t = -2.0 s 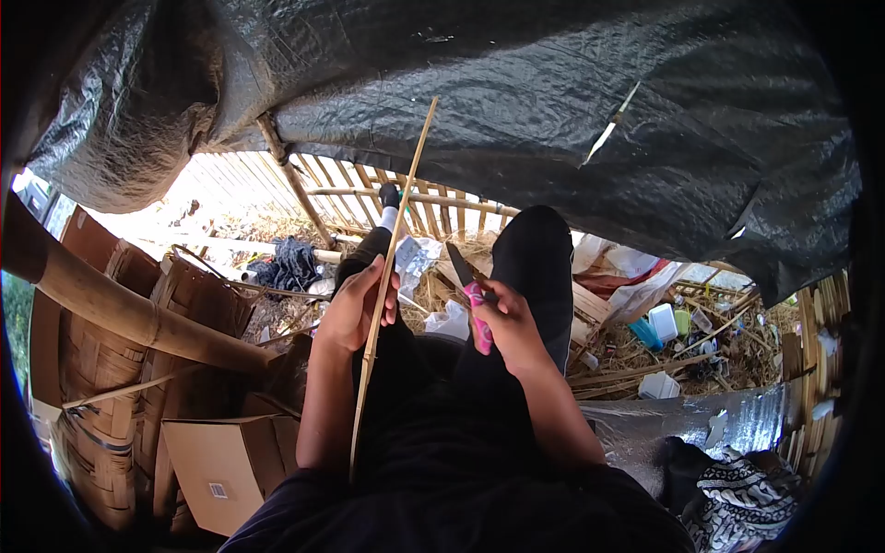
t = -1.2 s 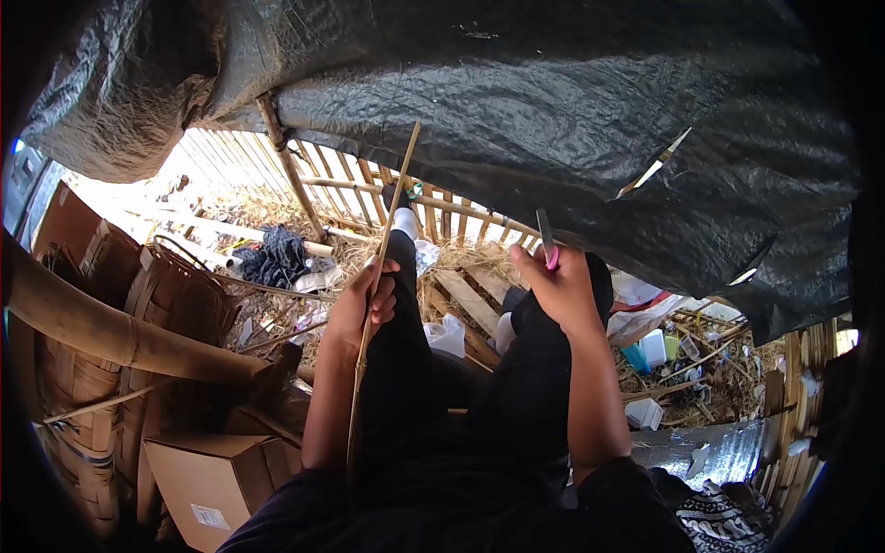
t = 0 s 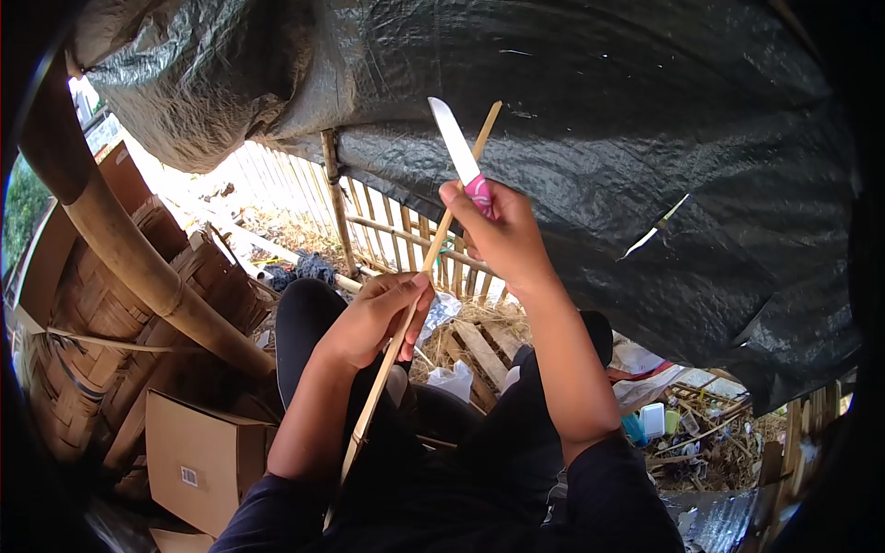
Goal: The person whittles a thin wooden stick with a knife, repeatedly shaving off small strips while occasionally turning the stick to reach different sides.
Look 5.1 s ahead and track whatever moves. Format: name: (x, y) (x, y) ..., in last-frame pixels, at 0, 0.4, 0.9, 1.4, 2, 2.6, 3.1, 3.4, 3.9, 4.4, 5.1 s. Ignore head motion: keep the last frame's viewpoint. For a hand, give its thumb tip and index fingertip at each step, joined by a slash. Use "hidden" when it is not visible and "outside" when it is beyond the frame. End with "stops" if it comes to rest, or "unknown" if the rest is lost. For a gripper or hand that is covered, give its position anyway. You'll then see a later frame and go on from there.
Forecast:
thin bamboo stick: (412, 307) (387, 254) (395, 273) (389, 289) (367, 236) (400, 233) (420, 238) (413, 247) (410, 236) (418, 242) (417, 243)
knife with pink handle: (473, 180) (421, 150) (419, 160) (427, 170) (406, 200) (432, 197) (442, 227) (419, 245) (505, 177) (433, 231) (437, 228)
left hand: (420, 267)/(422, 305) (389, 232)/(402, 266) (393, 253)/(412, 275) (390, 253)/(409, 279) (373, 211)/(384, 229) (390, 222)/(408, 255) (419, 226)/(431, 259) (412, 239)/(424, 261) (407, 229)/(412, 262) (414, 230)/(419, 257) (413, 235)/(416, 269)
right hand: (450, 190)/(450, 201) (421, 154)/(421, 180) (420, 157)/(441, 193) (431, 162)/(461, 204) (412, 192)/(434, 227) (432, 198)/(448, 215) (449, 211)/(462, 236) (433, 227)/(442, 242) (512, 167)/(510, 197) (445, 215)/(452, 232) (446, 213)/(456, 241)

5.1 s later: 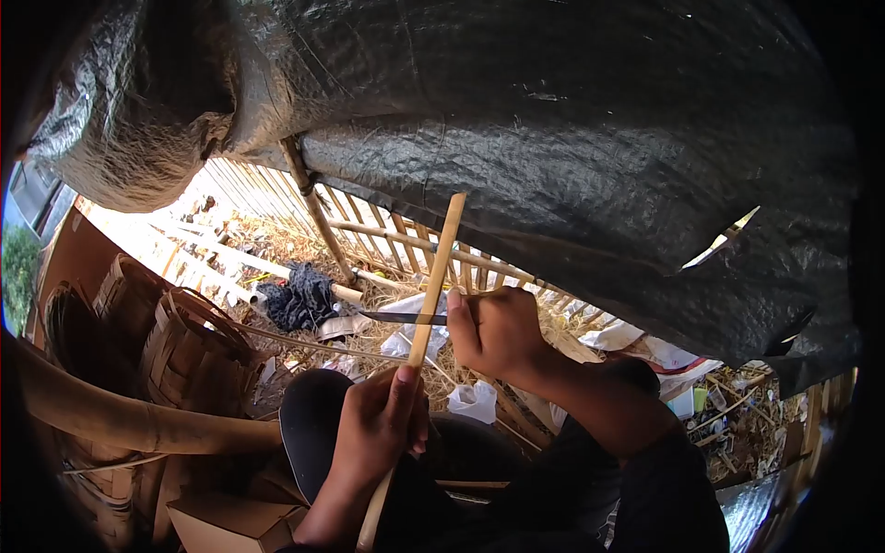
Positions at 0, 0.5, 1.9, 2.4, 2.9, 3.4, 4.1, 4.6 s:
thin bamboo stick: (413, 365) (425, 362) (417, 365) (405, 354) (389, 367) (402, 371) (411, 360) (436, 363)
knife with pink handle: (440, 321) (538, 193) (429, 279) (414, 298) (393, 338) (510, 203) (434, 336) (505, 210)
left hand: (405, 360)/(418, 401) (414, 371)/(427, 412) (404, 357)/(420, 401) (390, 347)/(414, 387) (376, 358)/(403, 393) (381, 363)/(410, 399) (404, 350)/(413, 387) (416, 373)/(432, 417)
right hand: (451, 298)/(471, 331) (548, 175)/(539, 210) (435, 272)/(468, 302) (420, 287)/(445, 313) (397, 335)/(427, 357) (498, 207)/(515, 239) (438, 314)/(461, 339) (513, 193)/(515, 228)

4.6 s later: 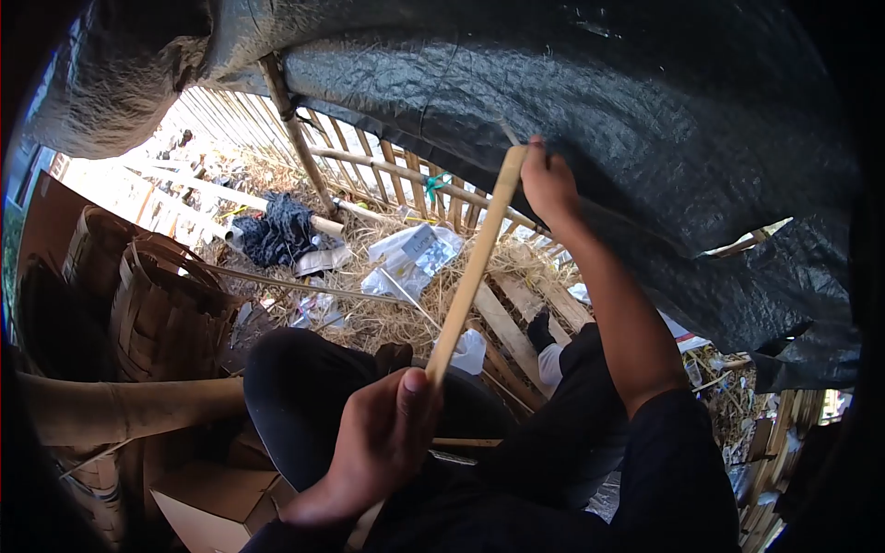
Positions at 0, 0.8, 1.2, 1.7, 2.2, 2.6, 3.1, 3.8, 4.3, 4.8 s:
thin bamboo stick: (445, 348) (385, 329) (391, 316) (393, 339) (431, 343) (419, 339) (387, 351) (422, 352) (419, 346) (412, 330)
knife with pink handle: (523, 149) (415, 288) (429, 269) (469, 163) (477, 226) (458, 267) (541, 153) (465, 273) (459, 265) (556, 184)
left hand: (421, 367)/(437, 414) (382, 348)/(405, 385) (382, 326)/(404, 367) (389, 339)/(410, 378) (419, 331)/(438, 380) (422, 335)/(432, 377) (371, 344)/(391, 398) (406, 345)/(420, 399) (406, 335)/(419, 390) (399, 324)/(413, 385)
right hand: (536, 132)/(531, 172) (411, 298)/(454, 301) (418, 272)/(457, 275) (471, 166)/(479, 214) (480, 207)/(496, 254) (460, 239)/(476, 269) (544, 153)/(537, 195) (487, 234)/(502, 270) (474, 230)/(488, 259) (577, 155)/(575, 209)

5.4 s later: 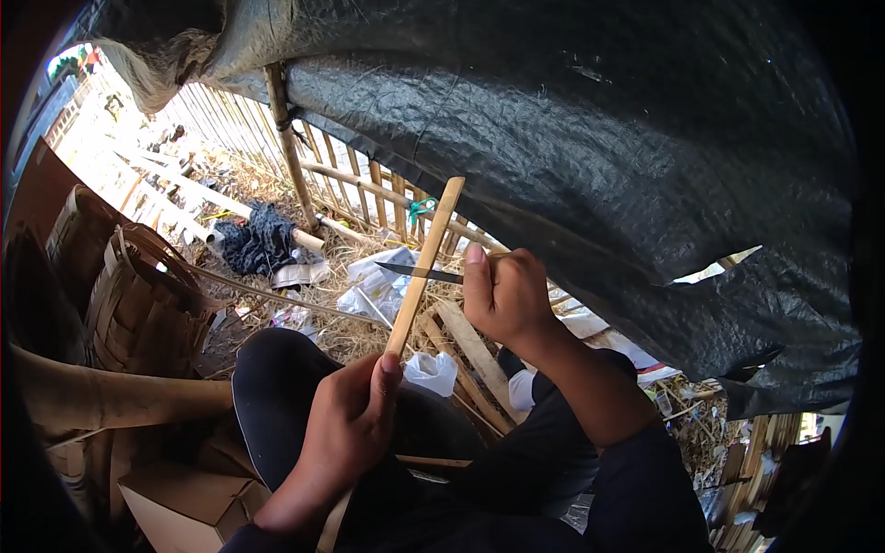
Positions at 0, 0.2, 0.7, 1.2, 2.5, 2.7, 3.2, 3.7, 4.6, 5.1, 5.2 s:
thin bamboo stick: (393, 351) (393, 349) (415, 341) (417, 337) (444, 342) (412, 331) (412, 338) (352, 320) (425, 347) (389, 339) (387, 337)
knife with pink handle: (455, 279) (454, 278) (459, 276) (458, 272) (531, 169) (507, 209) (452, 259) (536, 179) (519, 175) (417, 299) (413, 298)
left hand: (393, 353)/(390, 393) (396, 355)/(389, 388) (417, 344)/(415, 388) (418, 341)/(415, 383) (423, 343)/(430, 405) (393, 326)/(404, 392) (393, 333)/(402, 397) (333, 312)/(346, 375) (429, 345)/(432, 398) (394, 335)/(387, 371) (390, 334)/(386, 372)
right hand: (467, 248)/(481, 292) (463, 252)/(480, 294) (469, 243)/(484, 286) (471, 239)/(483, 278) (545, 157)/(538, 193) (528, 180)/(521, 226) (475, 227)/(479, 265) (537, 165)/(527, 205) (535, 163)/(529, 195) (429, 270)/(445, 299) (423, 272)/(441, 295)

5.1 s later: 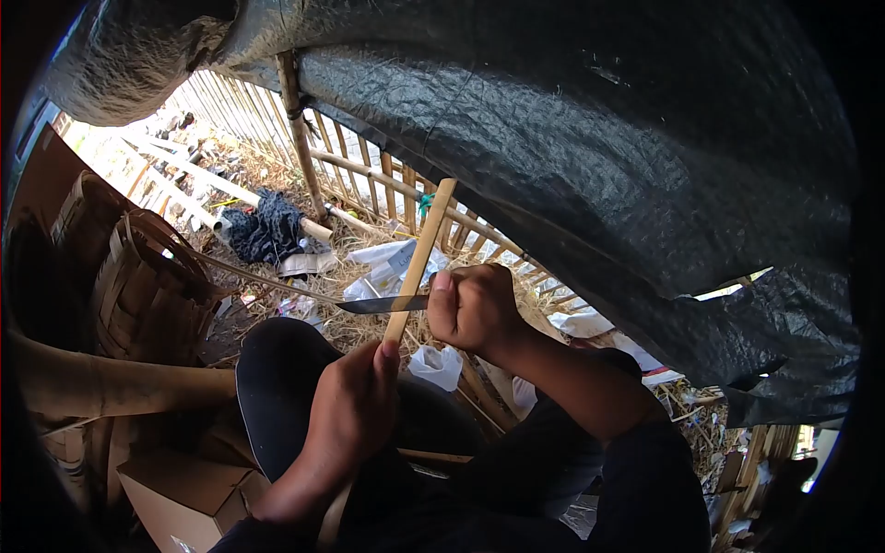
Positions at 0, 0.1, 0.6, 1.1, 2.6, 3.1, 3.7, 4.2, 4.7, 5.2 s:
thin bamboo stick: (390, 343) (388, 341) (389, 346) (431, 369) (403, 347) (397, 339) (401, 342) (401, 342) (416, 349) (472, 321)
knife with pink handle: (420, 303) (416, 302) (518, 198) (497, 203) (449, 244) (448, 231) (435, 269) (521, 170) (454, 237) (554, 174)
left hand: (395, 340)/(387, 374) (391, 339)/(386, 376) (373, 345)/(392, 397) (418, 370)/(421, 418) (395, 341)/(403, 395) (388, 330)/(397, 388) (387, 336)/(407, 387) (385, 340)/(406, 391) (404, 332)/(425, 374) (452, 360)/(455, 395)
right hand: (434, 275)/(449, 304) (427, 276)/(445, 299) (536, 180)/(516, 238) (501, 202)/(499, 246) (449, 244)/(481, 296) (451, 233)/(475, 283) (436, 271)/(462, 312) (521, 167)/(528, 219) (435, 248)/(441, 278) (540, 165)/(520, 192)

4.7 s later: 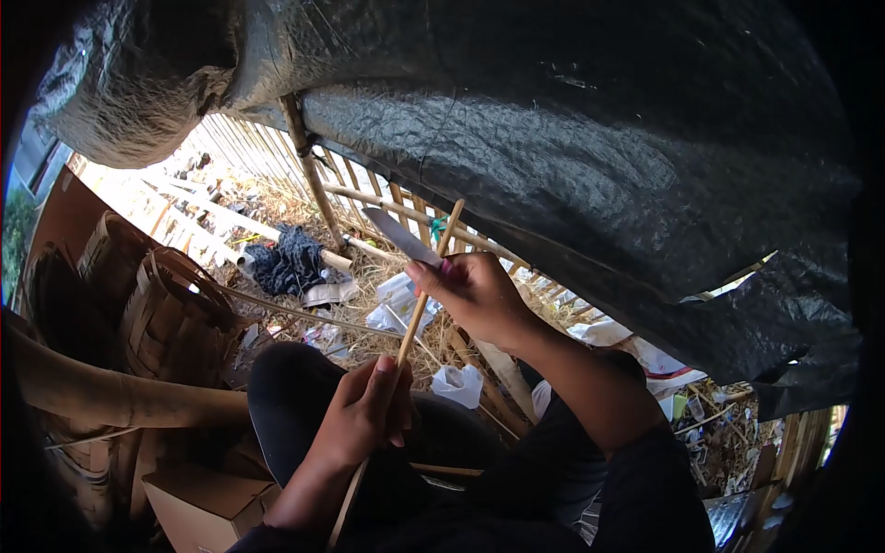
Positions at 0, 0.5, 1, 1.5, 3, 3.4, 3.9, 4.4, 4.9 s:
thin bamboo stick: (400, 362) (447, 335) (430, 350) (359, 352) (381, 318) (390, 344) (398, 346) (412, 342) (410, 349)
knife with pink handle: (431, 260) (519, 191) (508, 201) (501, 205) (423, 262) (425, 256) (436, 258) (443, 254) (465, 233)
left hand: (385, 347)/(411, 385) (427, 371)/(437, 403) (416, 377)/(430, 410) (349, 329)/(364, 362) (360, 339)/(370, 380) (378, 346)/(383, 387) (382, 345)/(388, 386) (393, 343)/(405, 387) (393, 351)/(407, 392)
right hand: (412, 271)/(425, 298) (502, 185)/(491, 212) (516, 190)/(513, 231) (500, 197)/(509, 232) (422, 262)/(447, 301) (426, 257)/(459, 291) (437, 261)/(457, 296) (446, 258)/(473, 293) (459, 238)/(488, 278)

